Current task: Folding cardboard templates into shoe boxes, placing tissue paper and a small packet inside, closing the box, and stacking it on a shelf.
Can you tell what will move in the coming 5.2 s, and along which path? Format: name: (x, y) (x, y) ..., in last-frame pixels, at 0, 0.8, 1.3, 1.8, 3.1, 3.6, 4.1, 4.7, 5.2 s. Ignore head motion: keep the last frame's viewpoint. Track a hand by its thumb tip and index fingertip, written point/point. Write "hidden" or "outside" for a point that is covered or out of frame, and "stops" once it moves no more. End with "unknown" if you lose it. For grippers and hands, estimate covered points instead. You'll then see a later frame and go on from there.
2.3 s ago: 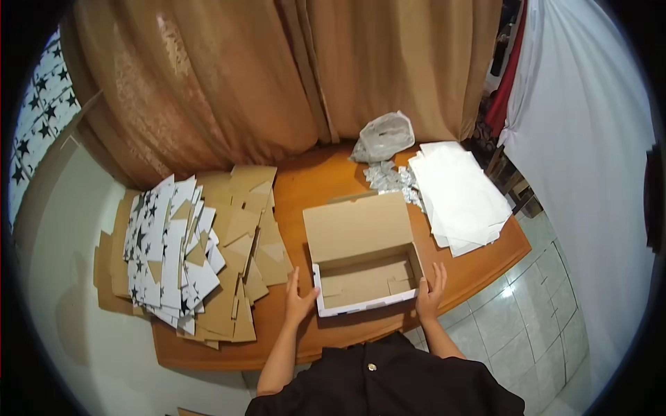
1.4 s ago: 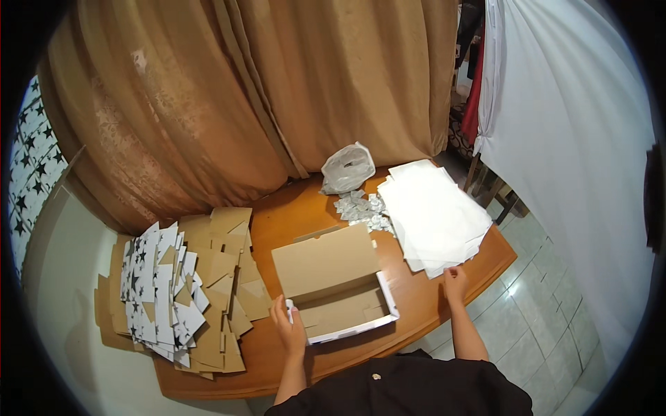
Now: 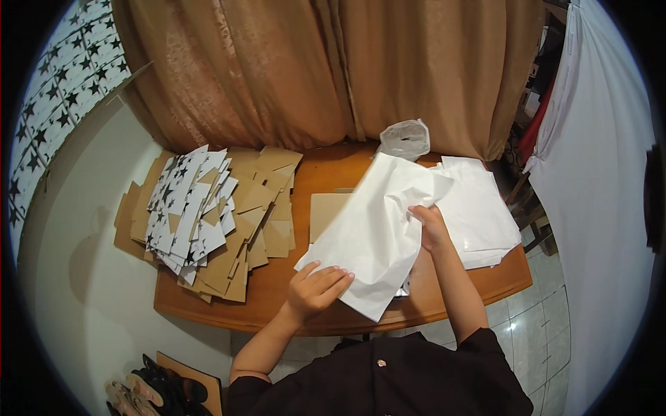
white tissue paper sheet: (373, 231) (365, 253) (361, 270) (361, 267) (356, 261) (356, 262) (360, 269) (351, 268) (354, 266)
left hand: (344, 282)/(350, 278) (378, 278)/(392, 261) (373, 290)/(384, 279) (347, 299)/(349, 289) (350, 253)/(349, 229) (346, 247)/(345, 245) (346, 273)/(347, 272) (330, 269)/(330, 263) (347, 256)/(355, 235)
right hand: (412, 208)/(408, 196) (405, 257)/(419, 238) (420, 250)/(425, 238) (405, 237)/(405, 226) (416, 247)/(411, 248) (369, 264)/(368, 263) (369, 284)/(372, 285) (379, 256)/(373, 251) (367, 289)/(361, 287)

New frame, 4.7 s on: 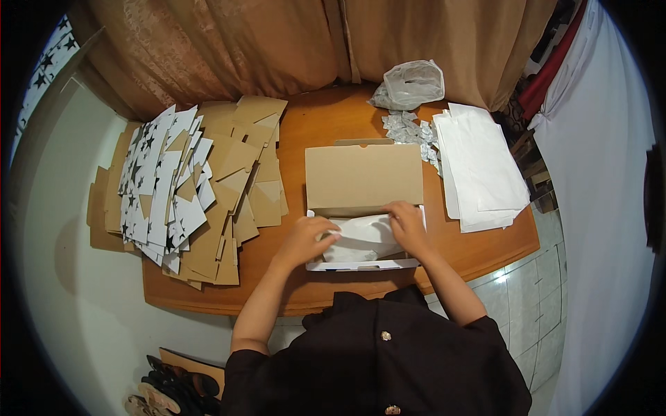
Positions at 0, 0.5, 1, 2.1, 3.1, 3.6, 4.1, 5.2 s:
left hand: (336, 239)/(335, 231) (353, 220)/(362, 196) (352, 234)/(353, 233) (338, 229)/(333, 227) (331, 218)/(331, 214) (335, 218)/(336, 212) (352, 244)/(364, 228) (336, 242)/(345, 237)
right hand: (391, 219)/(384, 214) (377, 256)/(369, 254) (378, 261)/(374, 260) (392, 231)/(388, 213) (397, 225)/(395, 225) (394, 223)/(395, 222) (387, 252)/(382, 251) (384, 208)/(387, 188)

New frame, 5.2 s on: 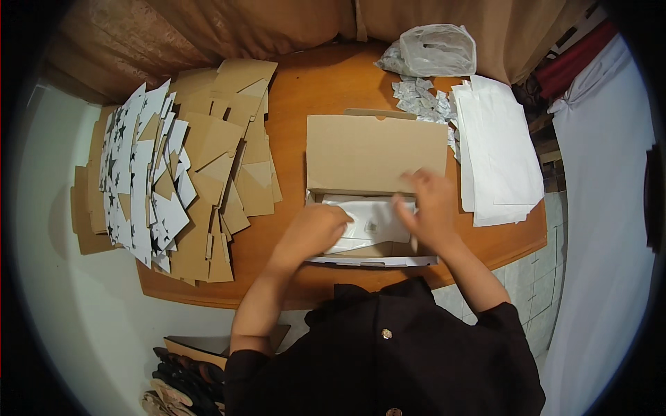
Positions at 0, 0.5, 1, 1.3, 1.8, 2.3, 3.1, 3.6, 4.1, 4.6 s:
left hand: (337, 237)/(347, 229) (296, 167)/(282, 144) (363, 262)/(361, 254) (358, 265)/(363, 263) (343, 258)/(346, 251) (307, 201)/(310, 190) (356, 254)/(356, 252) (352, 256)/(357, 256) (356, 253)/(358, 251) (355, 251)/(363, 247)
right hand: (396, 205)/(401, 181) (478, 162)/(469, 147) (418, 251)/(435, 230) (410, 255)/(421, 244) (457, 202)/(480, 173) (432, 212)/(437, 198) (394, 255)/(392, 242) (400, 249)/(396, 237) (399, 256)/(396, 243) (377, 256)/(374, 249)

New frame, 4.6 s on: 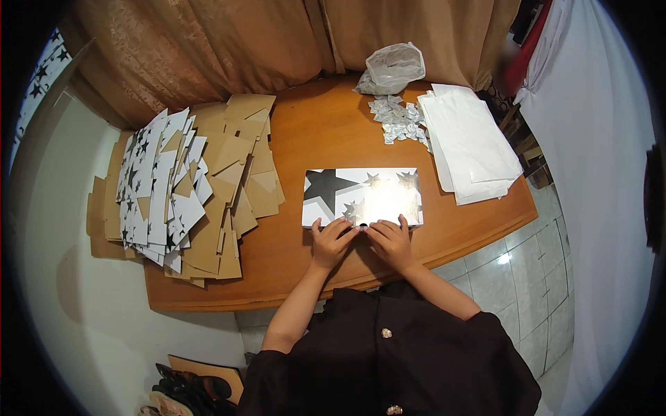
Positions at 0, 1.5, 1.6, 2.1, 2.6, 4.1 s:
star-patterned shoe box: (362, 199) (364, 191) (362, 192) (362, 195) (345, 224) hidden
left hand: (351, 236)/(357, 230) (354, 222)/(358, 216) (352, 225)/(357, 219) (361, 248)/(357, 231) (382, 273)/(323, 248) unknown
right hand: (371, 239)/(368, 230) (375, 222)/(376, 215) (374, 219)/(375, 212) (403, 183)/(412, 167) (404, 240)/(393, 218) unknown

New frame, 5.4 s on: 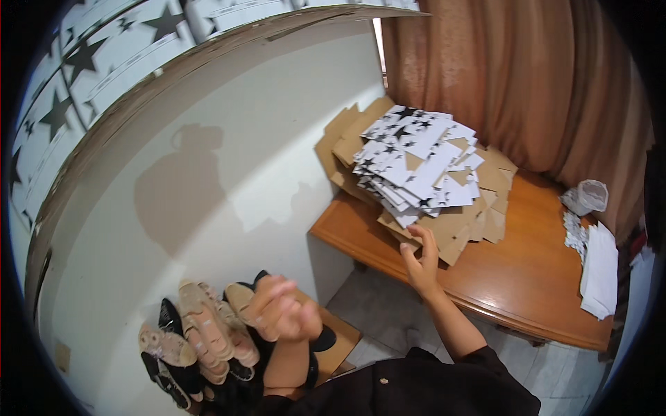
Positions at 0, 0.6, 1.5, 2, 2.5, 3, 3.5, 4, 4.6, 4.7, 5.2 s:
star-patterned cardboard box template: (411, 154) (410, 151) (450, 139) (504, 178) (549, 228) (544, 253) (526, 277) (518, 281) (523, 281) (521, 276) (535, 268)
left hand: (274, 310)/(265, 303) (388, 191)/(394, 180) (396, 135)/(394, 133) (460, 135)/(462, 137) (519, 187)/(522, 190) (506, 192)/(521, 193) (499, 231)/(511, 239) (497, 232)/(500, 238) (496, 236)/(502, 241) (492, 233)/(499, 237) (521, 208)/(520, 205)
right hand: (409, 244)/(413, 229) (464, 232)/(464, 224) (513, 207)/(520, 202) (538, 248)/(546, 238) (585, 282)/(582, 276) (565, 271)/(556, 267) (569, 273)/(558, 271) (565, 268)/(559, 268) (553, 282)/(549, 285) (561, 276)/(556, 277) (567, 290)/(574, 271)

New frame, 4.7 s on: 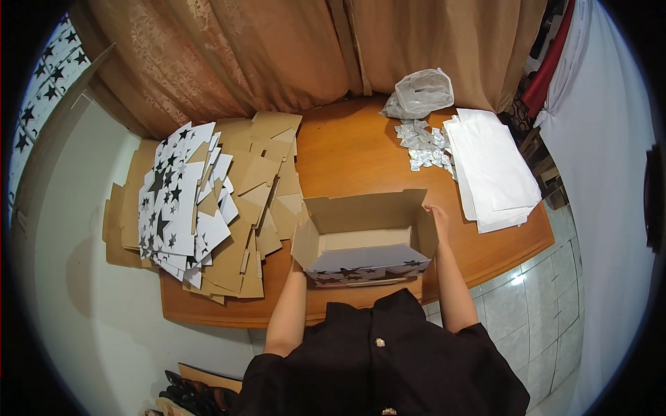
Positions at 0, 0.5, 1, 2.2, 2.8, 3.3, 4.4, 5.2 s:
star-patterned cardboard box template: (366, 241) (364, 245) (375, 246) (370, 247) (370, 247) (369, 246) (368, 246) (381, 211)
left hand: (296, 224)/(311, 219) (266, 221)/(269, 209) (354, 236)/(355, 217) (322, 249)/(296, 226) (333, 255)/(310, 227) (350, 282)/(344, 257) (310, 272)/(309, 258) (383, 263)/(373, 231)
right hand: (427, 208)/(423, 209) (432, 247)/(433, 212) (442, 241)/(435, 208) (445, 230)/(437, 224) (422, 261)/(432, 246) (406, 257)/(407, 255) (397, 256)/(401, 241) (419, 232)/(400, 226)

